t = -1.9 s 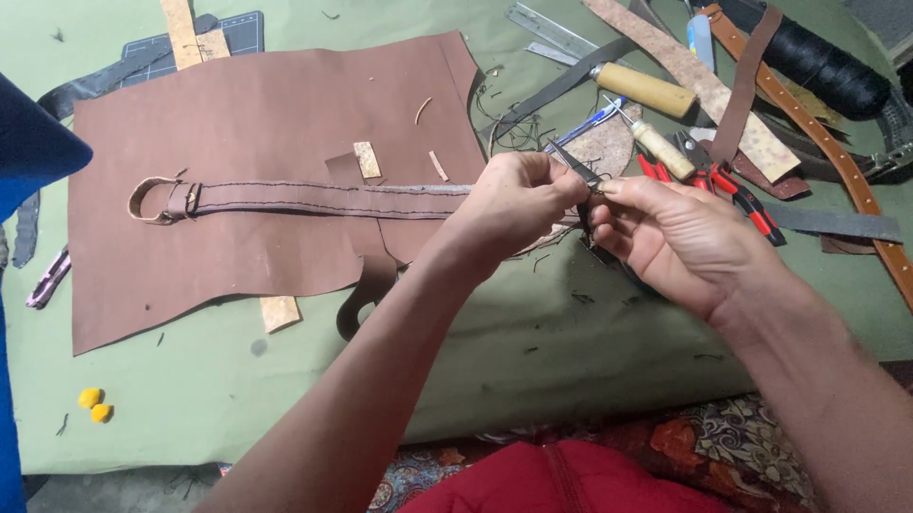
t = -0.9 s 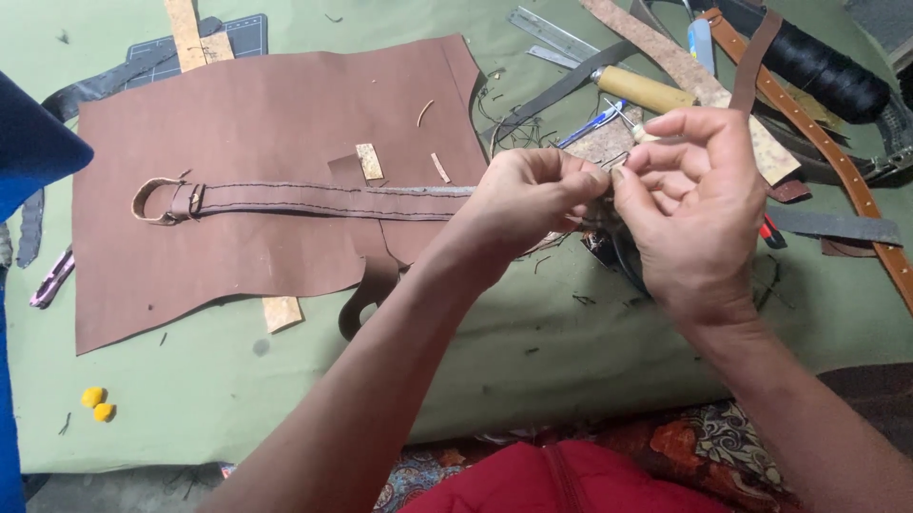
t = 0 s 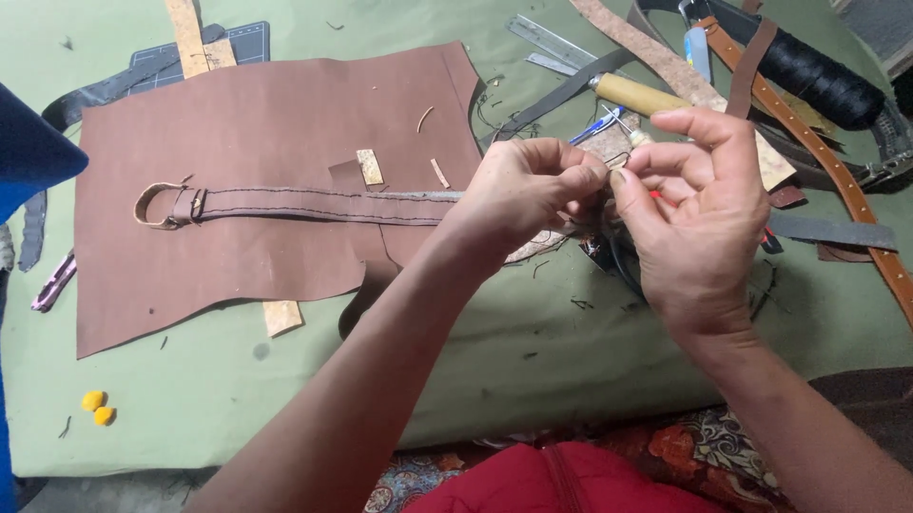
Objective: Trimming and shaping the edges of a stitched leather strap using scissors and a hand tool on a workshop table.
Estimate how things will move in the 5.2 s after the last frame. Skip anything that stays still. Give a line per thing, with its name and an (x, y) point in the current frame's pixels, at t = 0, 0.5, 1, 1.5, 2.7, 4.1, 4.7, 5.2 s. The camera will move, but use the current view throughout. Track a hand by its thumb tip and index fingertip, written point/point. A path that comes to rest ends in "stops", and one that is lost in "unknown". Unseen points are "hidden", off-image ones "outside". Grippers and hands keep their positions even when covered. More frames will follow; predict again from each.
red thread snips: (654, 182) (654, 182) (654, 182) (654, 182) hidden (652, 183) (716, 147) (632, 205)
length of black thread: (613, 164) (615, 169) (604, 173) (549, 198) hidden hidden hidden hidden
left hand: (604, 169)/(597, 186) (567, 176)/(578, 196) (530, 192)/(539, 186) (531, 202)/(532, 197) (605, 166)/(621, 145) (574, 181)/(558, 199) (557, 136)/(555, 151) (580, 153)/(573, 168)
right hand: (621, 173)/(665, 122) (627, 172)/(681, 118) (642, 180)/(657, 147) (614, 204)/(617, 177) (621, 162)/(620, 131) (654, 195)/(667, 202) (730, 158)/(693, 165) (653, 211)/(634, 243)

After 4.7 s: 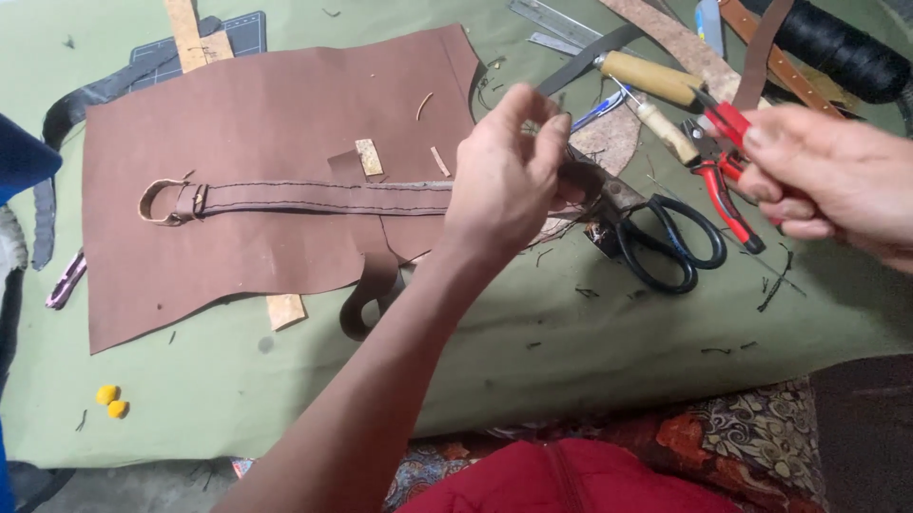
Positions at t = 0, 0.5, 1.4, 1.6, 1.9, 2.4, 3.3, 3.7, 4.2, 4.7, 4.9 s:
stitched brown leather strap with buckle: (399, 200) (401, 201) (399, 200) (400, 198) (403, 201) (415, 203) (432, 199) (495, 178) (491, 202) (481, 226) (465, 226)
red thread snips: (732, 123) (643, 185) (647, 193) (669, 194) (722, 142) (659, 170) stops
left hand: (562, 117)/(560, 133) (586, 134)/(579, 150) (593, 143)/(584, 162) (574, 139)/(572, 161) (544, 132)/(542, 153) (596, 116)/(593, 130) (549, 138)/(530, 179) (470, 155)/(478, 142) (459, 174)/(463, 181) (464, 210)/(473, 206) (451, 212)/(461, 207)
right hand: (747, 135)/(708, 143) (664, 193)/(644, 227) (657, 199)/(640, 215) (678, 209)/(651, 216) (710, 145)/(715, 149) (607, 221)/(606, 219) (733, 134)/(726, 135) (816, 146)/(800, 147) (790, 180)/(789, 176) (530, 250)/(529, 201) (509, 254)/(502, 208)

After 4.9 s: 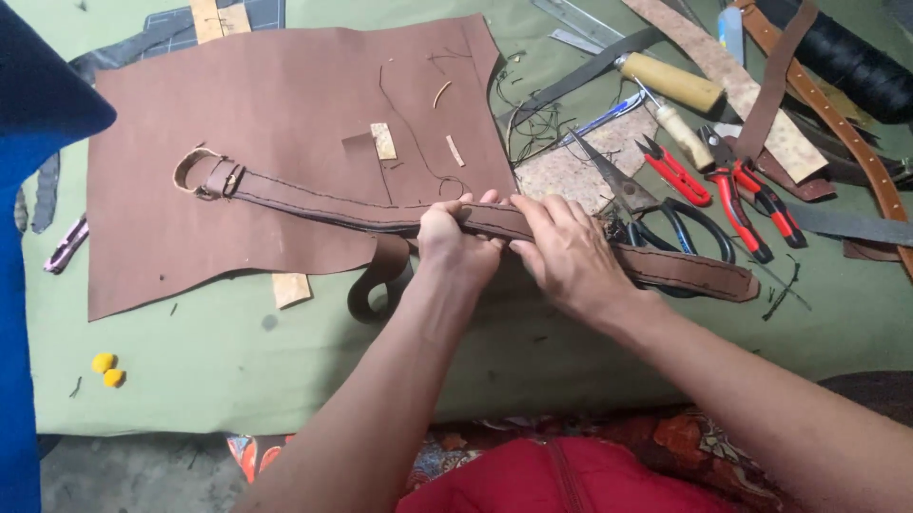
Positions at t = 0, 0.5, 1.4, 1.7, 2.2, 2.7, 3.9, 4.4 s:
stitched brown leather strap with buckle: (474, 218) (445, 191) (451, 191) (485, 177) (462, 107) (683, 107) (585, 138) (572, 147)
left hand: (460, 203)/(469, 200) (415, 169)/(415, 153) (386, 163)/(393, 151) (334, 168)/(342, 152) (314, 86)/(318, 97) (425, 36)/(419, 35) (608, 302)/(608, 310) (583, 333)/(594, 316)
right hand: (517, 249)/(513, 202) (519, 236)/(516, 193) (594, 231)/(600, 248) (680, 135)/(667, 163) unknown

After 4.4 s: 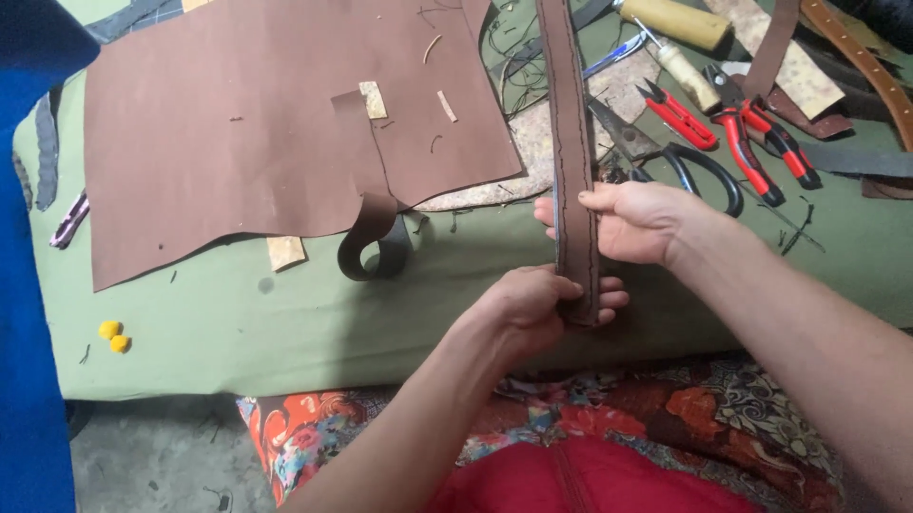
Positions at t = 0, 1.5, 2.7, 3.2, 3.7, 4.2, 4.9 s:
left hand: (582, 288)/(594, 271) (594, 269)/(603, 282) (592, 279)/(610, 284) (589, 278)/(604, 279) (596, 276)/(615, 281) (558, 182)/(550, 174) (563, 193)/(556, 176)
right hand: (576, 196)/(560, 188) (571, 104)/(577, 101) (578, 138)/(579, 133) (593, 109)/(570, 127) (591, 188)/(570, 187) (583, 189)/(573, 185) (582, 192)/(589, 187)

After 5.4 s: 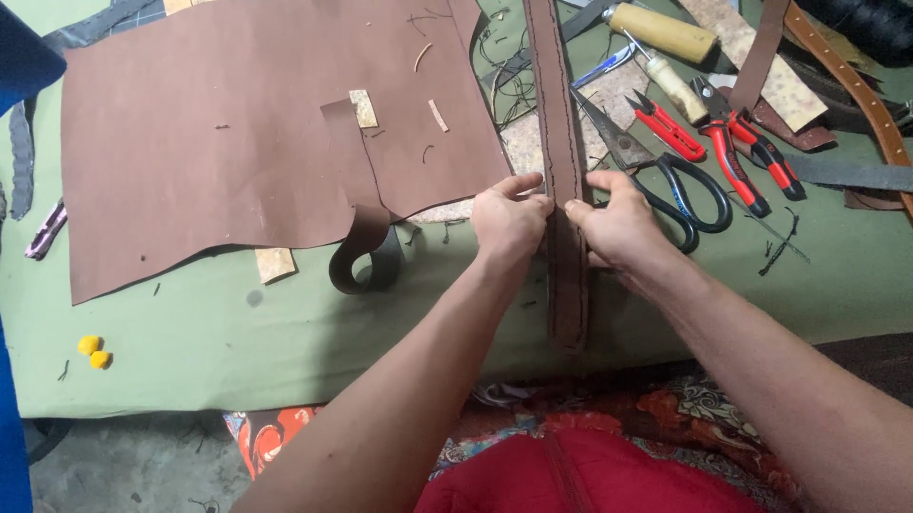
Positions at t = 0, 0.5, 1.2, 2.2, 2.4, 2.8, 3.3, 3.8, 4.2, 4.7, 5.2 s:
stitched brown leather strap with buckle: (555, 111) (551, 112) (545, 111) (577, 115) (591, 108) (604, 105) (586, 114) (548, 129) (542, 129) (545, 130) (553, 135)
left hand: (549, 205)/(543, 180) (540, 209)/(537, 183) (531, 202)/(537, 175) (575, 158)/(561, 139) (598, 148)/(594, 136) (613, 141)/(601, 126) (588, 157)/(575, 143) (557, 161)/(575, 142) (542, 182)/(555, 165) (545, 193)/(545, 174) (556, 201)/(566, 181)
right hand: (559, 202)/(578, 179) (558, 165)/(573, 133) (557, 164)/(557, 130) (611, 215)/(585, 214) (661, 182)/(623, 186) (694, 194)/(651, 186) (621, 236)/(588, 223) (610, 137)/(591, 154) (551, 100)/(540, 97) (554, 96)/(550, 83) (556, 100)/(553, 98)

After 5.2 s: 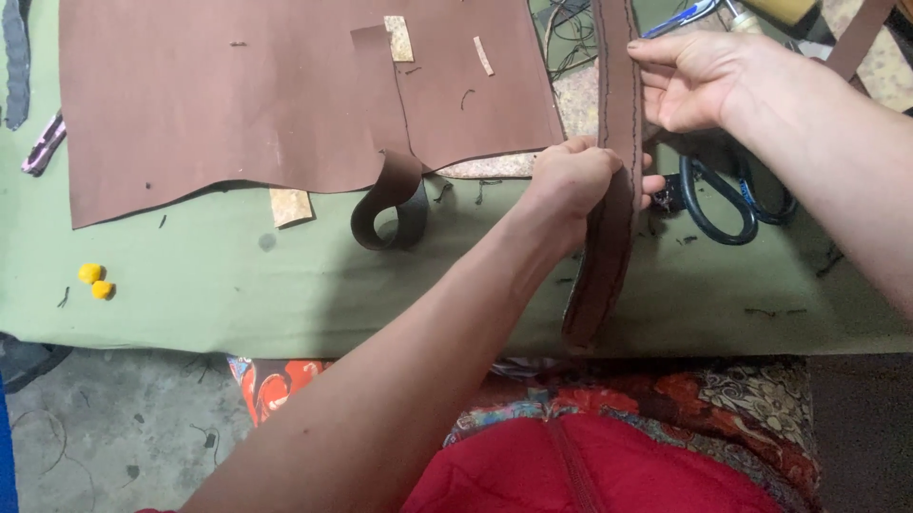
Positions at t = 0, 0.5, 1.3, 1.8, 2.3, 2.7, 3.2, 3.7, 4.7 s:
stitched brown leather strap with buckle: (619, 93) (621, 99) (612, 100) (610, 112) (624, 102) (626, 105) (617, 106) (610, 116) (595, 113)
left hand: (616, 170)/(629, 148) (621, 173)/(640, 160) (617, 182)/(634, 164) (612, 157)/(623, 162) (615, 125)/(615, 135) (617, 80)/(621, 90) (612, 96)/(635, 88) (605, 123)/(577, 69) (572, 117)/(569, 87)
right hand: (626, 52)/(622, 49) (619, 32)/(600, 39) (727, 43)/(714, 42) (709, 180)/(725, 168) (647, 110)/(640, 137) (632, 132)/(638, 120) (715, 111)/(709, 106) (750, 127)/(764, 99) (747, 111)/(762, 106)

